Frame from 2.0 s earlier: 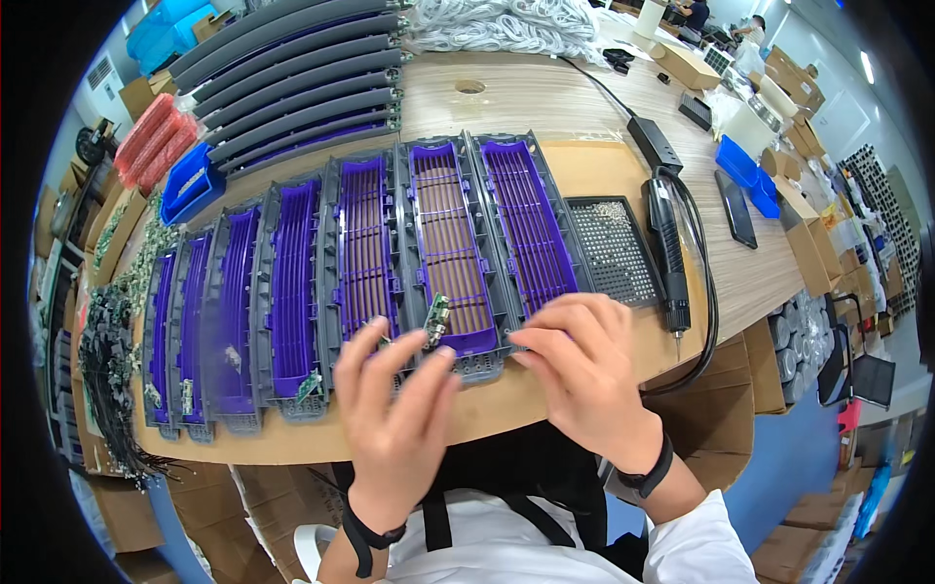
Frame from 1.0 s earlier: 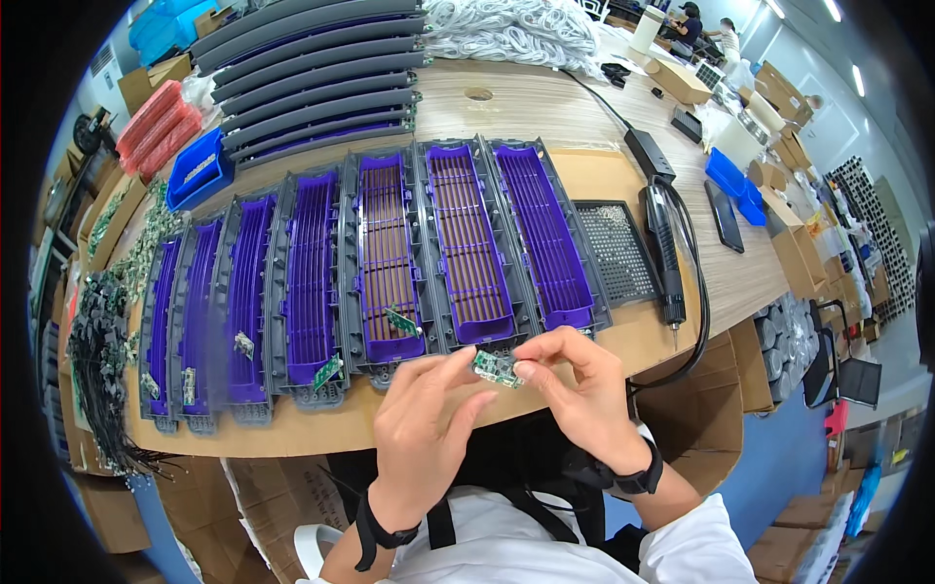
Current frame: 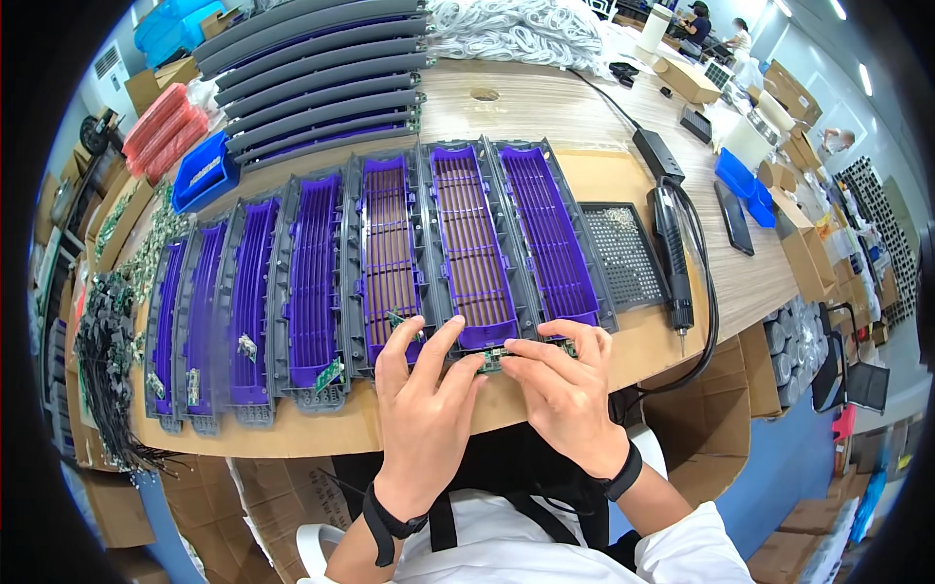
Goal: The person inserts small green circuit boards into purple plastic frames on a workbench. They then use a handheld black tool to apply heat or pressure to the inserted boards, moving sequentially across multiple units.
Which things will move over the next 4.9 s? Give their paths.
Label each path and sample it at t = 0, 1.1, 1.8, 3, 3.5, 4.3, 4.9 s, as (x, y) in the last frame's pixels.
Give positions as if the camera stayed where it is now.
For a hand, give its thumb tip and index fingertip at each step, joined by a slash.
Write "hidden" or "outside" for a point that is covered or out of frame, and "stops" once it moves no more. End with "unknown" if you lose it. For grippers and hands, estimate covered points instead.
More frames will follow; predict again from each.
left hand: (473, 382)/(474, 363) (476, 375)/(478, 364) (485, 389)/(488, 383) (477, 394)/(487, 389) (318, 483)/(313, 476) (315, 548)/(287, 544) (302, 583)/(311, 583)
right hand: (522, 371)/(513, 362) (581, 430)/(566, 412) (571, 482)/(572, 471) (563, 444)/(560, 432) (522, 420)/(513, 404) (682, 331)/(676, 324) (652, 333)/(647, 323)

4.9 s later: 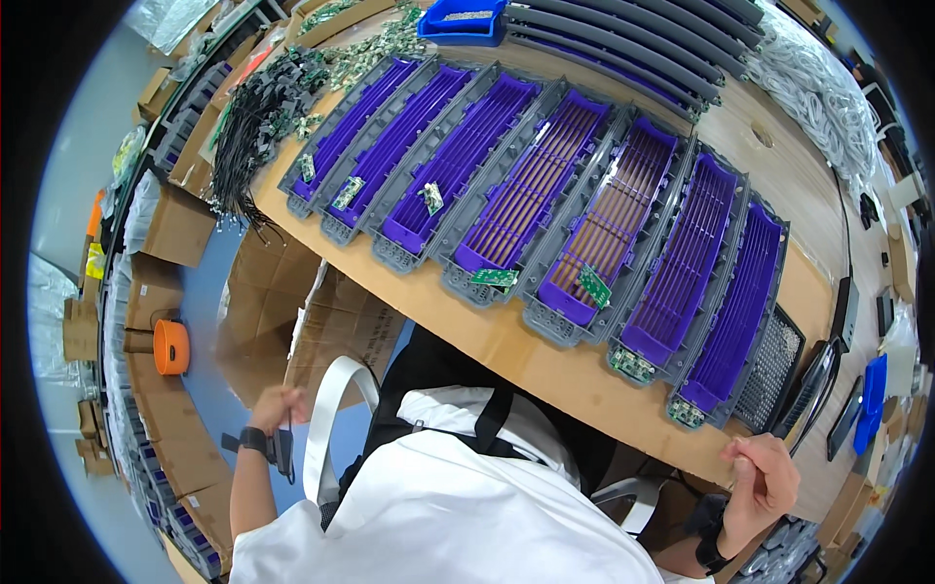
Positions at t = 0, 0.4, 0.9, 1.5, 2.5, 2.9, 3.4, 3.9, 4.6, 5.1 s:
small green circuit board: (595, 286) (595, 286) (595, 286) (578, 285) (548, 327) (552, 325) (563, 331) (574, 337) stops
small green circuit board: (494, 277) (494, 277) (494, 277) (494, 277) hidden hidden (497, 285) (474, 290) (462, 290) (466, 291)
left hand: (298, 392)/(305, 396) (341, 482)/(337, 476) (325, 472)/(322, 468) (465, 373)/(478, 353) (525, 337)/(529, 325) (521, 339)/(534, 322) (480, 291)/(492, 269) (457, 294)/(455, 280) (402, 270)/(402, 263) (445, 306)/(455, 283)
right hand: (735, 457)/(740, 447) (703, 449)/(713, 436) (628, 373)/(635, 346) (589, 324)/(597, 309) (563, 367)/(562, 346) (567, 378)/(570, 343) (518, 316)/(516, 283) (471, 315)/(482, 293) (479, 338)/(473, 302) (480, 330)/(478, 297)

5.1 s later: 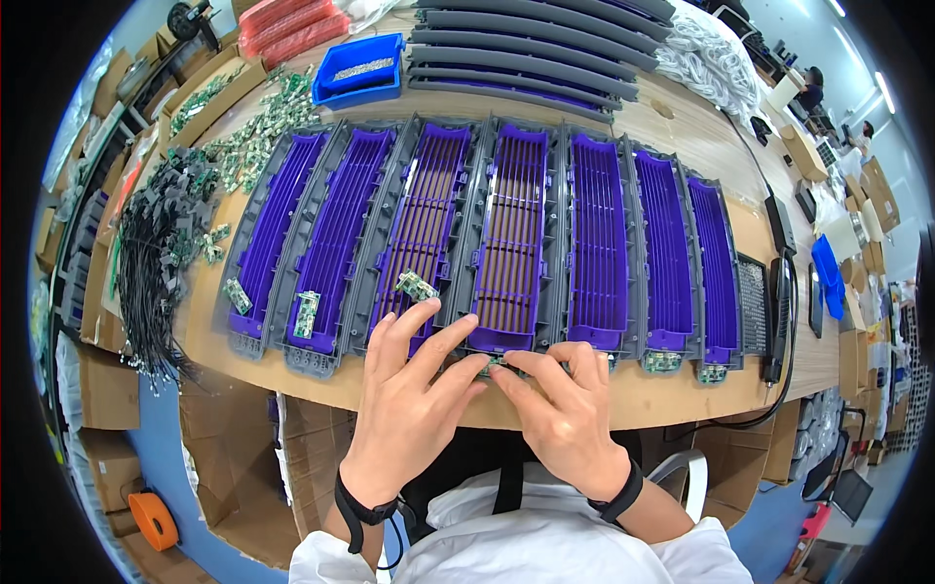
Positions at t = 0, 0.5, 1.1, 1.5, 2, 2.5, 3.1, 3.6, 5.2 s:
small green circuit board: (416, 288) (416, 288) (408, 298) (398, 366) (389, 370) (400, 366) (362, 368) stops
small green circuit board: (307, 314) (307, 314) (307, 314) (307, 314) (307, 314) (307, 314) (307, 314) (313, 342) (316, 358)
left hand: (470, 389)/(478, 364) (424, 345)/(427, 322) (404, 316)/(404, 286) (394, 385)/(395, 337) (380, 393)/(370, 372) (387, 384)/(382, 369) (300, 345)/(289, 308) (328, 375)/(311, 345) (306, 379)/(306, 363)
right hand: (519, 397)/(507, 367) (538, 397)/(509, 359) (506, 393)/(476, 366) (425, 386)/(418, 372) (434, 395)/(422, 377) (441, 387)/(429, 374) (411, 383)/(377, 353) (334, 377)/(325, 353) (352, 382)/(337, 362)

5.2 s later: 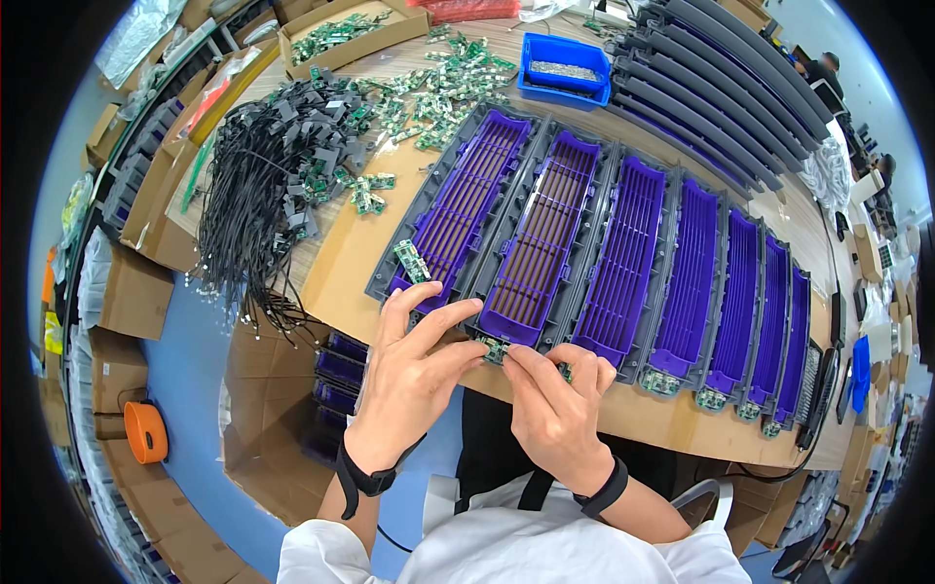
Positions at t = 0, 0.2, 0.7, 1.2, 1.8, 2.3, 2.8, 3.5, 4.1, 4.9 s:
small green circuit board: (412, 261) (412, 261) (412, 261) (418, 265) (408, 342) (400, 321) (408, 317) stops
left hand: (467, 366)/(478, 351) (470, 367)/(483, 354) (437, 344)/(445, 316) (416, 277)/(423, 247) (416, 347)/(409, 329) (382, 336)/(377, 303) (393, 328)/(394, 312) (388, 324)/(399, 313) (380, 320)/(394, 316) (387, 318)/(389, 307)
right hand: (521, 379)/(518, 358) (523, 377)/(522, 357) (527, 386)/(516, 355) (519, 386)/(504, 360) (460, 365)/(448, 346) (432, 352)/(426, 335) (435, 345)/(429, 322) (439, 342)/(430, 321) (439, 342)/(432, 315) (437, 350)/(431, 317)

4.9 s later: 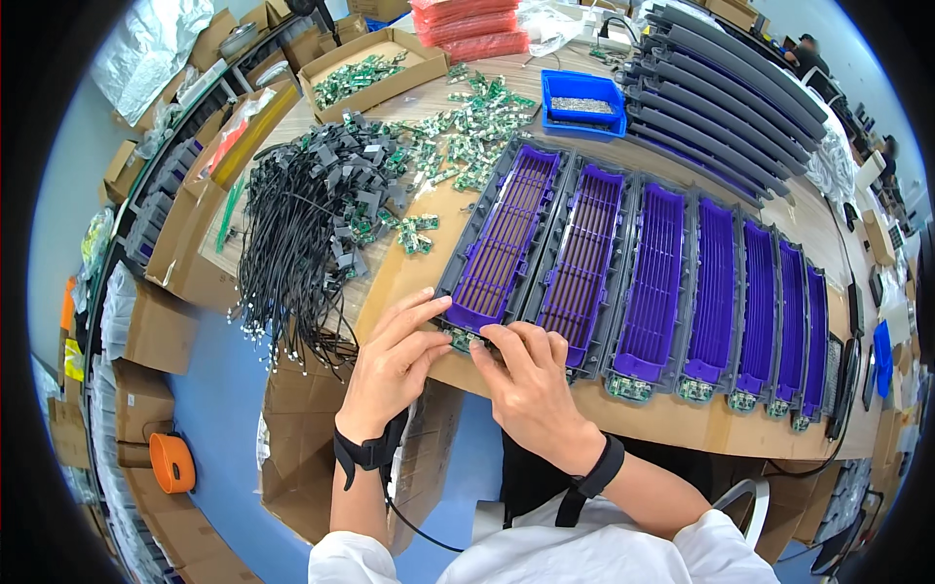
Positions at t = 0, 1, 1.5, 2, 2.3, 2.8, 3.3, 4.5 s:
black electric screwdriver: (843, 387) (843, 387) (842, 389) (884, 422) (887, 435) (899, 415) (897, 416) (895, 397)
left hand: (441, 348)/(443, 338) (718, 430)/(726, 411) (778, 443)/(791, 432) (774, 440)/(785, 432) stops
right hand: (491, 375)/(484, 344) (857, 423)/(865, 410) (836, 392)/(833, 394) (882, 430)/(874, 410) (892, 436)/(890, 423) (901, 430)/(905, 391) (881, 405)/(894, 391) (877, 396)/(886, 373)

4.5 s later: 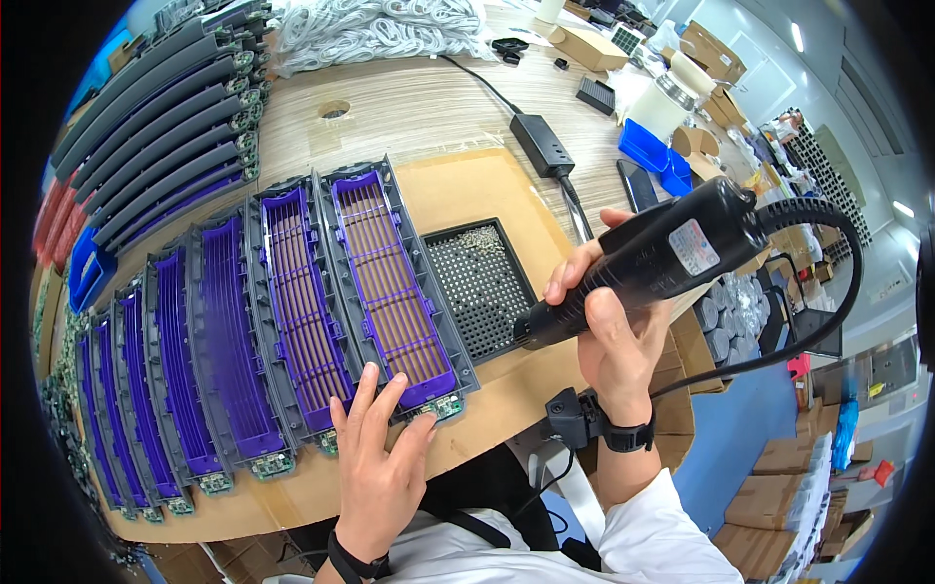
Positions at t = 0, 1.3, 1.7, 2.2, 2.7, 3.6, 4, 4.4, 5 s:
black electric screwdriver: (643, 266) (636, 256) (643, 280) (647, 398) (613, 408) (585, 401) (666, 299) (641, 278) (633, 289)
right hand: (577, 294)/(603, 214) (566, 246)/(603, 201) (548, 303)/(580, 231) (589, 413)/(660, 304) (521, 425)/(593, 328) (460, 444)/(484, 389) (612, 293)/(645, 216) (564, 279)/(598, 217) (548, 290)/(588, 228)

